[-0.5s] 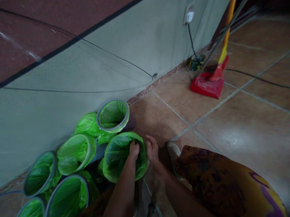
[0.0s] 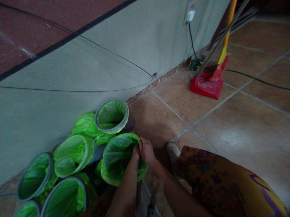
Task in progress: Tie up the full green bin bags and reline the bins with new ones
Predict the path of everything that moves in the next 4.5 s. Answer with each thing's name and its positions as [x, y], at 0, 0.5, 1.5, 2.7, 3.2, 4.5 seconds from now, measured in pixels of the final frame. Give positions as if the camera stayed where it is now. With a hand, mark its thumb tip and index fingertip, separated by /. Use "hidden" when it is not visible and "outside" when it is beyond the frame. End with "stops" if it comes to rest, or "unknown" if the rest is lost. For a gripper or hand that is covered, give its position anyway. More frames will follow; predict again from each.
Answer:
green bin bag: [123, 158] [126, 151] [127, 152] [133, 159] [135, 159] [135, 156]
right hand: [140, 143]/[137, 139] [146, 152]/[147, 145] [145, 142]/[143, 134] [127, 135]/[126, 130] [134, 136]/[132, 137] [147, 140]/[148, 137]

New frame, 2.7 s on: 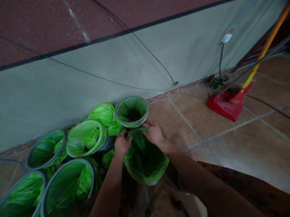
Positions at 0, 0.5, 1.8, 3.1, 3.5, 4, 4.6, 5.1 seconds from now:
left hand: [130, 138]/[125, 133] [129, 143]/[132, 142] [126, 152]/[124, 151] [130, 145]/[127, 141] [123, 154]/[119, 153] [125, 164]/[127, 164] [125, 162]/[125, 163] [126, 161]/[126, 161]
right hand: [145, 132]/[144, 127] [150, 135]/[147, 136] [162, 142]/[162, 139] [140, 149]/[139, 148] [162, 137]/[162, 134] [144, 170]/[141, 166] [133, 178]/[131, 168] [139, 180]/[137, 172]

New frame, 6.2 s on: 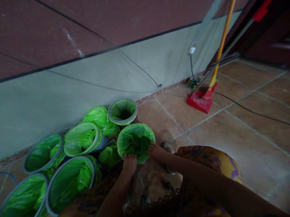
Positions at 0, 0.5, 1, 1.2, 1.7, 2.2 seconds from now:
grey plastic bin rim ring: [122, 111] [122, 111] [122, 112] [121, 110] [140, 133] [137, 140]
left hand: [134, 161]/[136, 157] [126, 156]/[126, 147] [122, 149]/[123, 143] [117, 148]/[117, 144] [109, 132]/[115, 133] [118, 140]/[121, 143]
right hand: [151, 154]/[148, 155] [152, 136]/[150, 134] [133, 113]/[136, 114] [134, 112]/[136, 113] [157, 133]/[156, 131] [156, 138]/[156, 136]

